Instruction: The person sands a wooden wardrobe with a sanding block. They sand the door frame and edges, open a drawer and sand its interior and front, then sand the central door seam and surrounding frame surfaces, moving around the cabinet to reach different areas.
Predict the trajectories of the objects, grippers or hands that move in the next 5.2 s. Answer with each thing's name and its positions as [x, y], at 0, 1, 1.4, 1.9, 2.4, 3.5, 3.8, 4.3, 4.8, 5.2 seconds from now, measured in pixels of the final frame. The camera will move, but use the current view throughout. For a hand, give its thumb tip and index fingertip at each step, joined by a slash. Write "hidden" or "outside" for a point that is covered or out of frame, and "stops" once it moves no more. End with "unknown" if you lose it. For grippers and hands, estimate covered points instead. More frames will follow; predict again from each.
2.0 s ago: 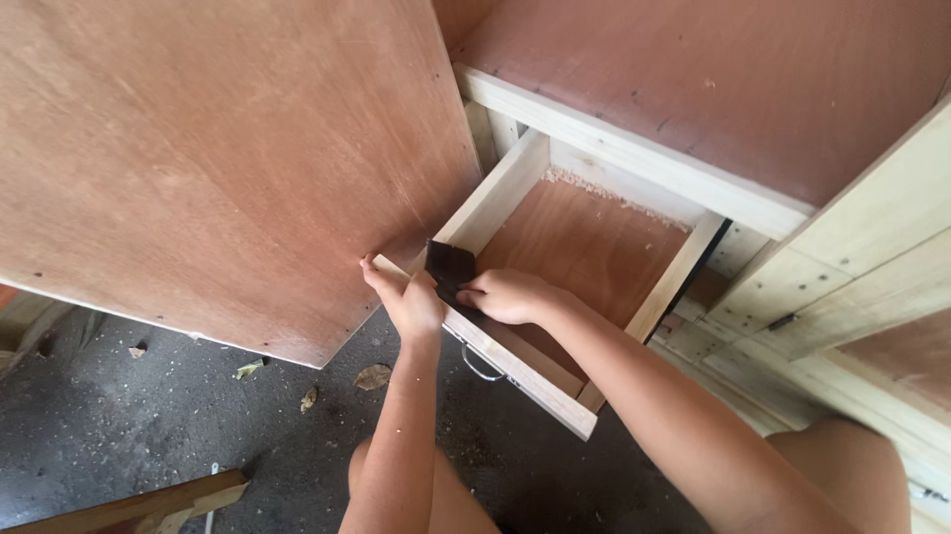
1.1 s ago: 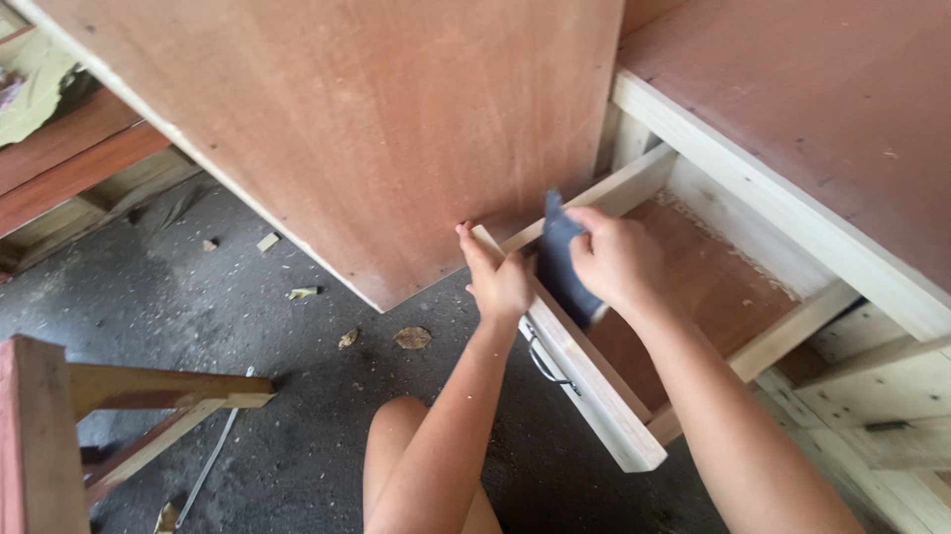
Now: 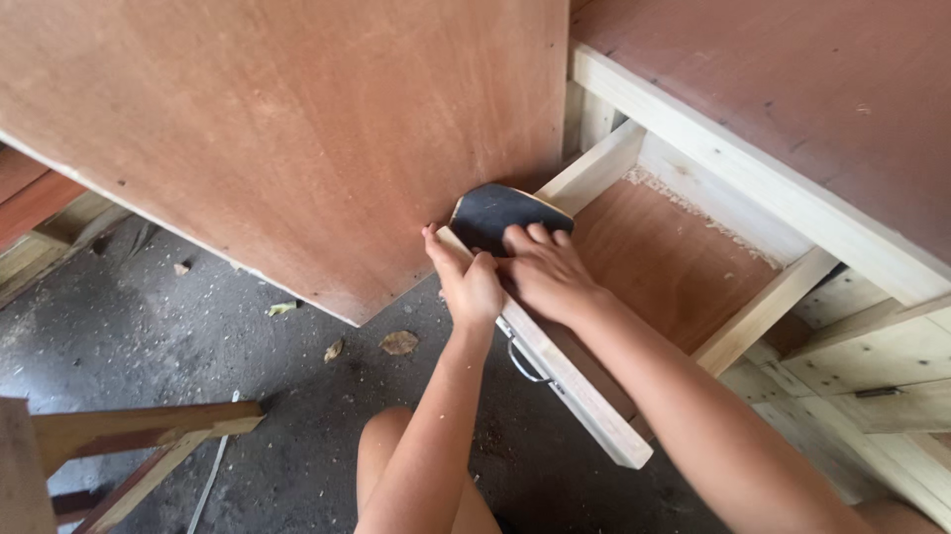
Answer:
black sandpaper sheet: [502, 220] [543, 260] [587, 334] [661, 370] [644, 355] [747, 298] [696, 334] [723, 295] [751, 298] [748, 297]
left hand: [483, 257]/[428, 223] [468, 246]/[427, 225] [470, 249]/[429, 227] [502, 266]/[445, 219] [542, 313]/[532, 247] [531, 311]/[537, 266] [530, 308]/[537, 264] [523, 302]/[533, 263] [738, 323]/[725, 292] [737, 325]/[733, 317]
right hand: [518, 280]/[498, 278] [548, 309]/[527, 311] [631, 388]/[603, 393] [672, 450]/[666, 461] [656, 442]/[616, 400] [704, 346]/[688, 324] [677, 367]/[668, 345] [685, 356]/[687, 315] [669, 374]/[687, 326] [667, 374]/[682, 328]

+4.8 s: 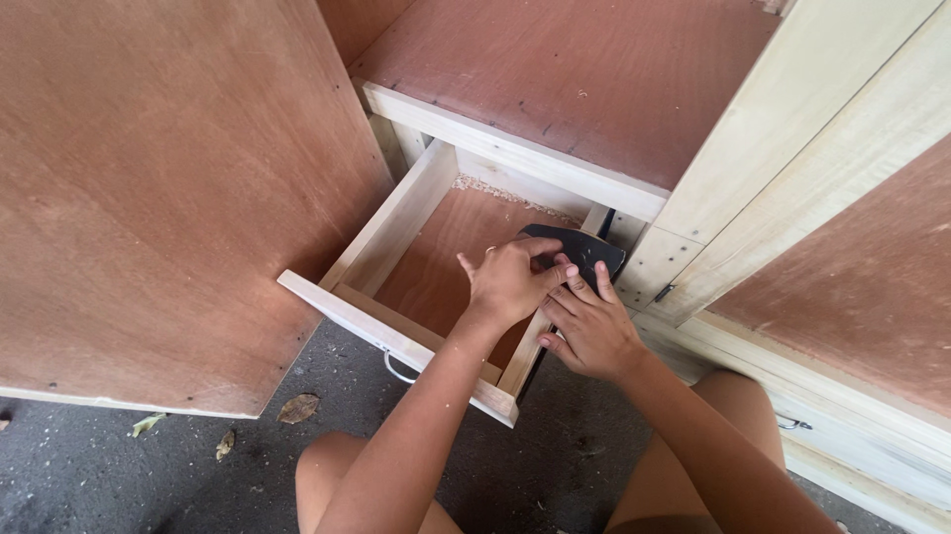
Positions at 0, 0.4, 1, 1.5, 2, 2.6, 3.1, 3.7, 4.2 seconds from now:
black sandpaper sheet: [576, 254] [573, 254] [559, 276] [576, 240] [600, 156] [603, 115] [578, 109] [572, 88] [572, 87]
wooden drawer with metal handle: [452, 277] [452, 277] [452, 277] [442, 273] [483, 213] [485, 213] [494, 212] [494, 210] [499, 205]
left hand: [566, 275]/[552, 254] [568, 277]/[564, 272] [424, 363]/[367, 343] [447, 342]/[398, 326] [510, 223]/[456, 220] [529, 240]/[465, 213] [512, 262]/[483, 205] [545, 240]/[464, 197] [476, 223]/[460, 200]
right hand: [539, 336]/[542, 292] [536, 336]/[537, 295] [540, 312]/[551, 282] [568, 271]/[573, 233] [610, 197]/[622, 148] [616, 148]/[624, 101] [598, 127]/[603, 92] [597, 97]/[604, 68] [595, 94]/[598, 70]

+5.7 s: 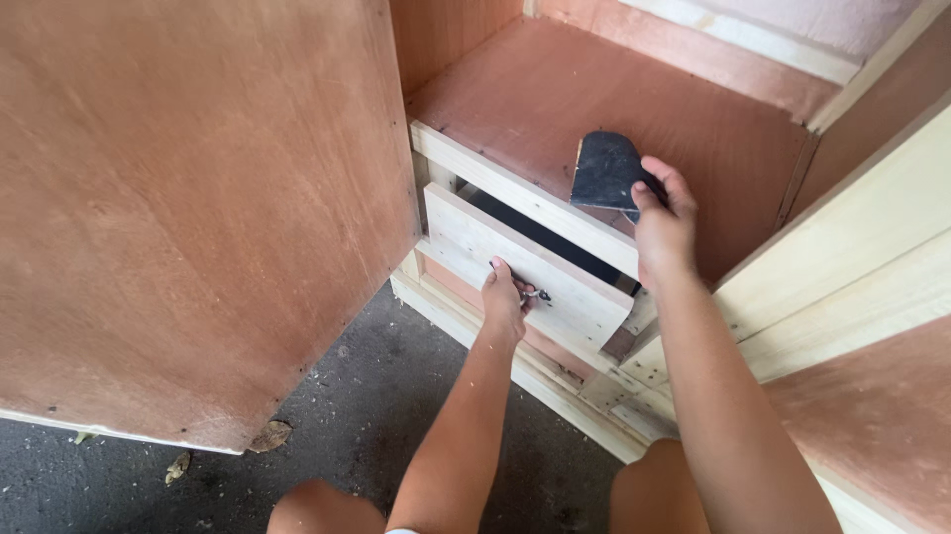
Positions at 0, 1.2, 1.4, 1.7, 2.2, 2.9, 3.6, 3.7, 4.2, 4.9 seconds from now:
black sandpaper sheet: [612, 174] [608, 180] [607, 183] [607, 180] [601, 183] [485, 294] [557, 333] [540, 315] [503, 294] [457, 275]
wooden drawer with metal handle: [528, 267] [534, 257] [538, 251] [545, 245] [543, 250] [543, 261] stops
left hand: [495, 247]/[515, 269] [521, 232]/[522, 252] [527, 224]/[530, 242] [543, 216]/[539, 228] [549, 228]/[537, 236] [470, 311]/[479, 308] [417, 366]/[413, 356] [390, 375]/[382, 364] [421, 372]/[416, 360] [437, 349]/[435, 334]
right hand: [637, 184]/[640, 161] [639, 193]/[641, 169] [636, 197]/[637, 174] [635, 190]/[637, 167] [624, 194]/[630, 167] [497, 345]/[506, 290] [542, 353]/[536, 311] [517, 331]/[517, 294] [489, 309]/[479, 277] [451, 290]/[439, 259]

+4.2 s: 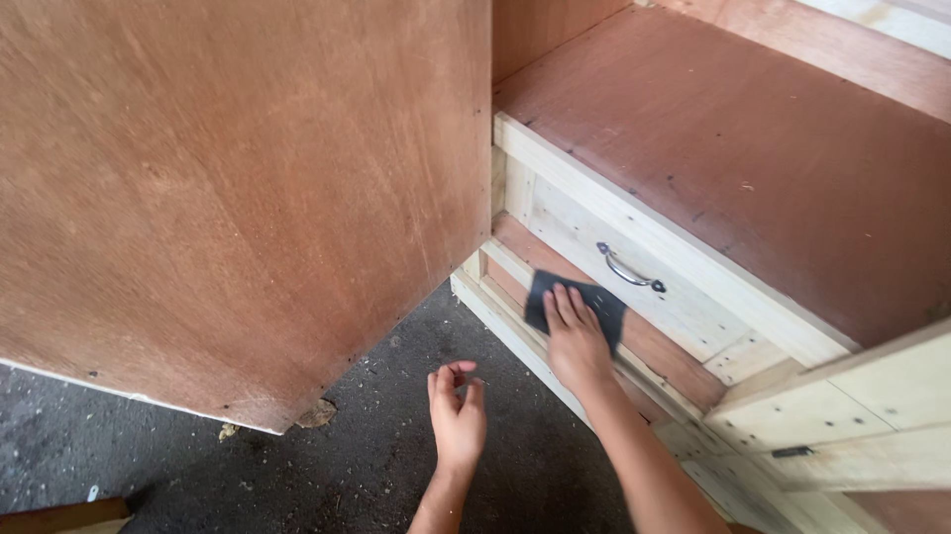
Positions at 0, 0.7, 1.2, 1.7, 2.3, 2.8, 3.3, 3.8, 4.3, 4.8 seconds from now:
black sandpaper sheet: [574, 311] [526, 284] [631, 380] [684, 519] hidden hidden hidden hidden hidden hidden
left hand: [474, 381]/[471, 368] [495, 360]/[495, 344] [491, 420]/[491, 403] [587, 460]/[570, 419] unknown
right hand: [556, 325]/[549, 288] [517, 298]/[509, 263] [597, 398]/[599, 356] [698, 505]/[681, 508] unknown

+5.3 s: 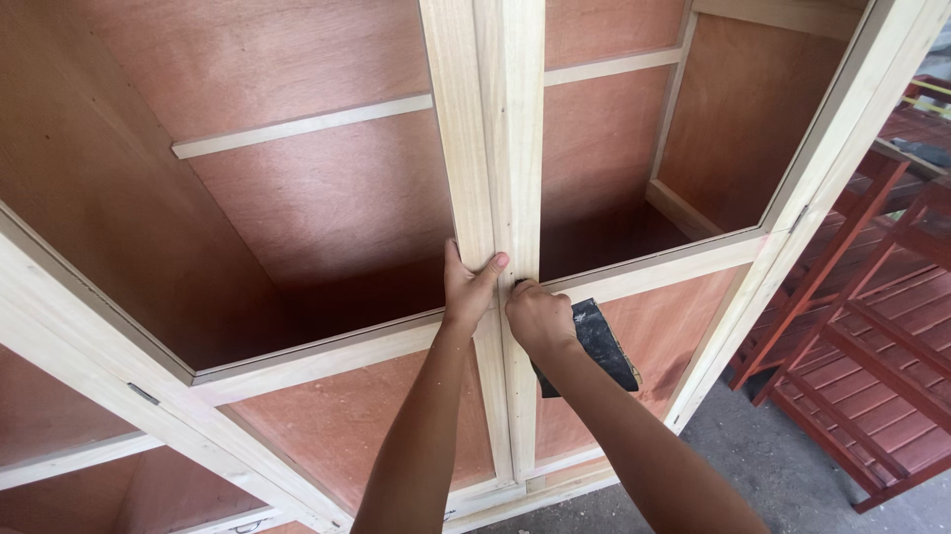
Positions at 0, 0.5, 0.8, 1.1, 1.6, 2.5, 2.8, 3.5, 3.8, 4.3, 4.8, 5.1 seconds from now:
black sandpaper sheet: [590, 347] [599, 201] [541, 165] [520, 180] outside [505, 250] outside outside [509, 232] [494, 207] outside [492, 232]
left hand: [508, 246]/[482, 233] [513, 237]/[480, 223] [505, 192]/[444, 161] [502, 178]/[450, 143] [439, 157]/[462, 153] [429, 154]/[449, 165] [440, 156]/[460, 154] [443, 158]/[464, 163] [431, 156]/[449, 172] [419, 154]/[432, 179] [414, 154]/[429, 182] [411, 152]/[425, 177]
right hand: [527, 299]/[533, 301] [596, 140]/[634, 153] [578, 67]/[591, 106] [530, 140]/[559, 135] outside [500, 199]/[537, 149] outside outside [514, 176]/[525, 139] [508, 158]/[504, 151] outside [500, 180]/[494, 175]

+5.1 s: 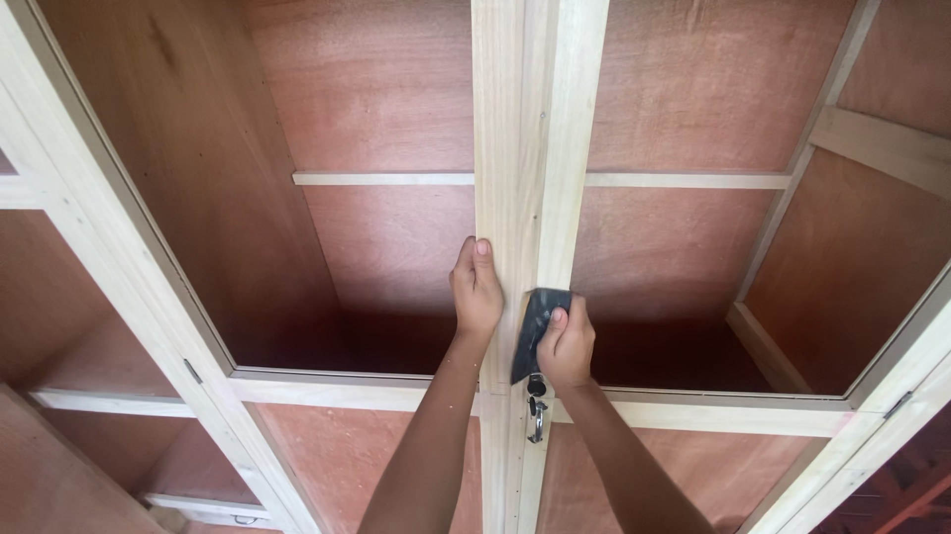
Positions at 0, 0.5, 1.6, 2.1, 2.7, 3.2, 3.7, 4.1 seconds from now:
black sandpaper sheet: [539, 332] [545, 202] [546, 214] [539, 340] [541, 276] [537, 344] [551, 131] [535, 318]
left hand: [481, 238]/[492, 260] [489, 238]/[497, 236] [494, 235]/[498, 249] stops
right hand: [560, 284]/[557, 276] [574, 165]/[566, 162] [577, 183]/[568, 194] [559, 311]/[558, 313] [568, 239]/[564, 241] [558, 310]/[555, 315] [566, 98]/[581, 101] [545, 268]/[553, 264]

